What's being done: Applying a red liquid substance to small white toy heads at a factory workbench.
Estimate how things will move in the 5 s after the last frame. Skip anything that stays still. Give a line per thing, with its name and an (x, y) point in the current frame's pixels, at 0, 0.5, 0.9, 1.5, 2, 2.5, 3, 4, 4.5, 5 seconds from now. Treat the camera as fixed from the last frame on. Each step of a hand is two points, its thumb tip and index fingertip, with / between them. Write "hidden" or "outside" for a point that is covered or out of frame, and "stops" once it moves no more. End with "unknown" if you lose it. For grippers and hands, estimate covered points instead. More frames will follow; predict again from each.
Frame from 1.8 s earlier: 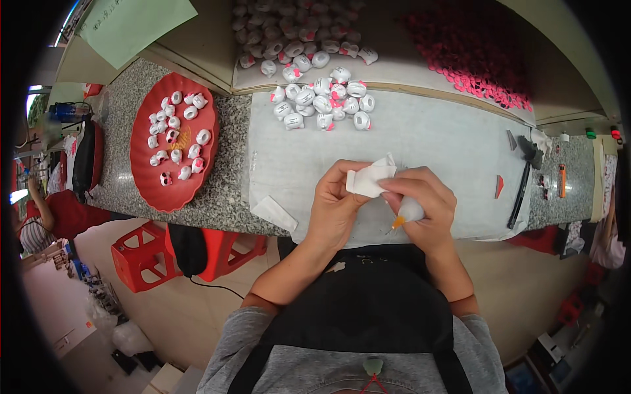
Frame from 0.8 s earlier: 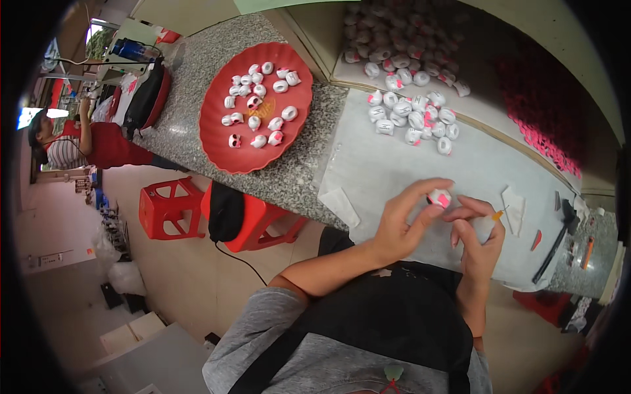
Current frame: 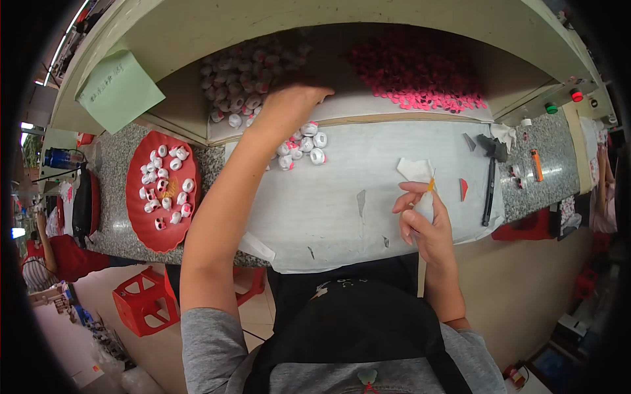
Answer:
glue bottle with orange needle tip: (425, 205) (419, 193) (438, 189) (405, 239) (402, 239) (401, 240) (400, 243) (410, 143) (365, 49) (405, 185)
white toy head with pink bow: (330, 137) (345, 177) (334, 189) (340, 198) (342, 198) (341, 199) (344, 200) (309, 187) (307, 195) (352, 201)
left hand: (316, 99)/(331, 86) (335, 177)/(348, 165) (334, 198)/(338, 177) (342, 211)/(335, 183) (345, 213)/(338, 185) (344, 214)/(337, 185) (348, 217)/(342, 186) (317, 203)/(305, 178) (314, 210)/(303, 184) (356, 217)/(349, 188)
right hand: (406, 214)/(405, 187) (421, 199)/(412, 176) (439, 197)/(445, 178) (378, 256)/(418, 228) (374, 257)/(413, 229) (375, 256)/(413, 231) (371, 259)/(411, 234) (400, 152)/(408, 126) (361, 51)/(346, 40) (373, 193)/(380, 183)

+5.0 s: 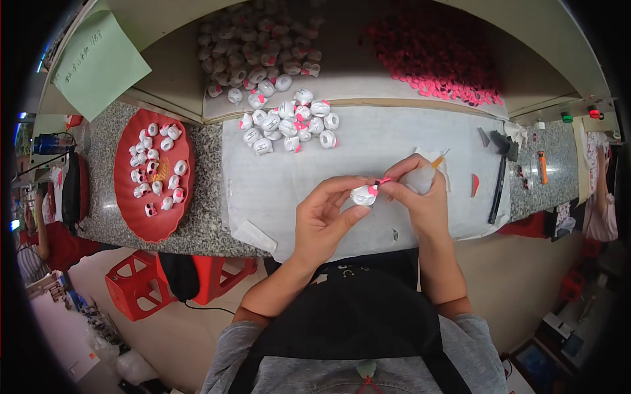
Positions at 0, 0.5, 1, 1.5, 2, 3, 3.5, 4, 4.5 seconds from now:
glue bottle with orange needle tip: (420, 179) (417, 204) (407, 207) (404, 213) (401, 213) (379, 202) (425, 197) (424, 193) (443, 235)
white toy head with pink bow: (364, 195) (356, 195) (359, 199) (369, 212) (368, 208) (210, 179) (147, 173) stops
white toy head with pink bow: (328, 139) (328, 139) (328, 139) (328, 139) (328, 139) (328, 139) (334, 142) (340, 146) (349, 193)
white toy head with pink bow: (331, 121) (331, 121) (331, 121) (331, 121) (331, 121) (331, 121) (344, 130) (357, 138) (349, 135)
white toy head with pink bow: (317, 125) (317, 125) (317, 125) (317, 125) (317, 125) (317, 125) (319, 137) (322, 149) (323, 146)
tiny pink toy sunglasses: (383, 181) (369, 212) (359, 209) (364, 222) (362, 218) hidden hidden hidden hidden
left hand: (367, 212)/(361, 180) (357, 211)/(353, 185) (359, 220)/(355, 194) (361, 229)/(363, 207) (358, 223)/(361, 199) (218, 191)/(199, 177) (331, 125)/(321, 109) (345, 159)/(346, 141) (351, 209)/(341, 174)
right hand: (385, 186)/(393, 175) (383, 213)/(388, 204) (372, 211)/(380, 196) (368, 227)/(373, 203) (367, 223)/(369, 196) (353, 209)/(351, 163) (421, 205)/(425, 177) (422, 202)/(421, 173) (423, 255)/(459, 221)

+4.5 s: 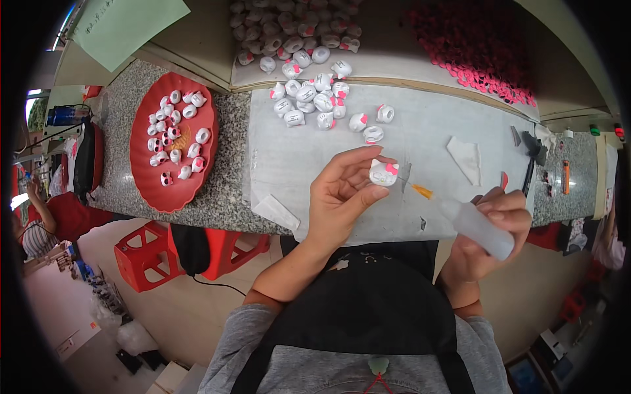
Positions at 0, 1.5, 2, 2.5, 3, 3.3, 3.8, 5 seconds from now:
glue bottle with orange needle tip: (479, 228) (445, 242) (446, 235) (461, 69) (437, 37) (459, 175) (445, 190) (431, 196)
white toy head with pink bow: (384, 173) (382, 178) (381, 174) (344, 157) (347, 156) (380, 159) (396, 178) (397, 192)
tiny pink toy sunglasses: hidden hidden hidden hidden hidden (416, 169) (399, 186) (394, 200)
left hand: (384, 191)/(377, 152) (385, 195)/(380, 160) (383, 191)/(382, 161) (352, 176)/(336, 141) (351, 174)/(338, 138) (383, 177)/(373, 143) (391, 192)/(395, 168) (388, 208)/(393, 182)
right hand: (458, 246)/(494, 215) (415, 250)/(459, 234) (416, 248)/(457, 228) (441, 73)/(441, 54) (420, 37)/(421, 27) (425, 176)/(432, 170) (411, 190)/(417, 185) (398, 209)/(397, 179)

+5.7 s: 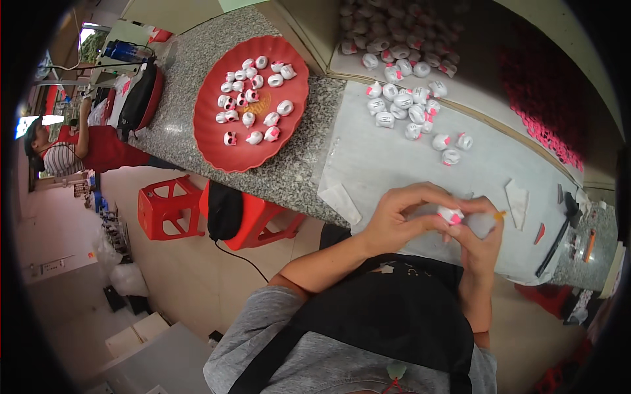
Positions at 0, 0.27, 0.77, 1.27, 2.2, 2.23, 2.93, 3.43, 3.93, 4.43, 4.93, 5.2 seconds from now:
glue bottle with orange needle tip: (480, 224) (479, 211) (500, 218) (534, 241) (491, 265) (491, 265) (494, 264) (492, 264) (505, 246) (507, 69) (520, 90) (520, 208)
white toy head with pink bow: (451, 215) (254, 112) hidden hidden hidden hidden hidden hidden hidden hidden hidden hidden
white toy head with pink bow: (464, 142) (464, 142) (471, 145) (457, 185) (454, 191) (454, 192) (457, 192) (455, 196) (443, 183) (415, 166) (420, 169) (440, 176)
tiny pink toy sunglasses: hidden hidden hidden hidden hidden hidden hidden hidden hidden hidden (495, 88) (487, 198)
left hand: (444, 227)/(454, 206) (287, 116)/(257, 95) (457, 155)/(470, 139) (452, 200)/(453, 166) (448, 207)/(452, 173) (449, 207)/(452, 173) (451, 208)/(456, 174) (451, 212)/(459, 184) (439, 198)/(446, 173) (418, 183)/(413, 151) (423, 184)/(418, 150) (441, 190)/(438, 157)
right hand: (451, 227)/(455, 203) (460, 209)/(467, 173) (498, 223)/(503, 199) (521, 247)/(540, 235) (462, 269)/(504, 260) (462, 269)/(504, 260) (465, 266)/(506, 259) (462, 267)/(503, 258) (481, 246)/(516, 238) (501, 71)/(503, 52) (502, 94)/(504, 74) (492, 201)/(497, 194)

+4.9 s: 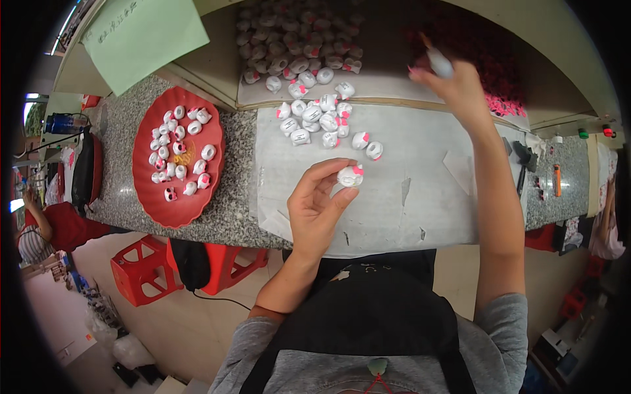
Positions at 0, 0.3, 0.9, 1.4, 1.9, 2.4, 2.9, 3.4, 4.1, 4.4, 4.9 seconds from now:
glue bottle with orange needle tip: (440, 64) (466, 182) (447, 198) (436, 206) (432, 205) (433, 208) (436, 218) (439, 190) (456, 184) (491, 203) (446, 252)
white toy head with pink bow: (350, 176) (371, 176) (387, 191) (387, 196) (400, 209) (402, 204) (408, 218) (183, 150) stops
white toy head with pink bow: (374, 151) (374, 151) (374, 151) (374, 151) (374, 151) (374, 151) (374, 151) (374, 151) (375, 162) (384, 179) (376, 186)
tiny pink toy sunglasses: (413, 70) (428, 184) (402, 204) (392, 203) (401, 216) (399, 212) (404, 229) hidden hidden hidden hidden
left hand: (355, 191)/(342, 160) (376, 192)/(364, 160) (390, 205)/(392, 181) (391, 209)/(388, 184) (394, 218)/(398, 199) (394, 216)/(399, 196) (391, 233)/(393, 210) (295, 163)/(285, 140) (374, 173)/(382, 155) (384, 194)/(384, 170) (374, 204)/(366, 166)
right hand: (421, 74)/(420, 53) (434, 185)/(437, 176) (416, 204)/(421, 199) (405, 210)/(413, 189) (400, 221)/(403, 194) (403, 215)/(402, 191) (404, 229)/(404, 203) (432, 196)/(432, 164) (458, 192)/(453, 163) (482, 214)/(496, 188) (413, 263)/(458, 243)

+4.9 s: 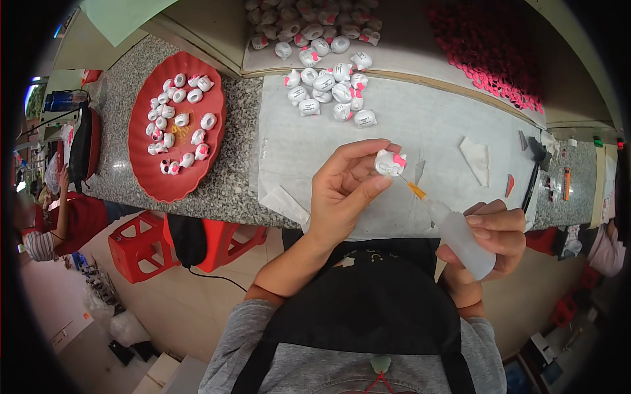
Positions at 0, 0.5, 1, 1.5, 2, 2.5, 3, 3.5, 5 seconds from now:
glue bottle with orange needle tip: (463, 242) (459, 244) (460, 241) (454, 239) (461, 225) (465, 48) (457, 41) (481, 173) (448, 188)
white toy head with pink bow: (390, 164) (392, 163) (395, 166) (396, 168) (392, 160) (354, 147) (358, 145) (399, 153) (414, 185)
tiny pink toy sunglasses: hidden hidden hidden hidden hidden hidden hidden (445, 168) (410, 193)
left hand: (387, 183)/(380, 142) (390, 183)/(384, 144) (393, 185)/(388, 145) (393, 186)/(392, 152) (387, 179)/(384, 144) (357, 167)/(345, 131) (362, 164)/(351, 126) (397, 172)/(389, 135) (404, 200)/(410, 175)
right hand: (427, 252)/(477, 234) (424, 252)/(471, 235) (430, 246)/(477, 232) (423, 247)/(470, 229) (431, 231)/(475, 216) (454, 55)/(463, 49) (451, 47)/(457, 36) (453, 171)/(460, 160) (414, 198)/(417, 173)

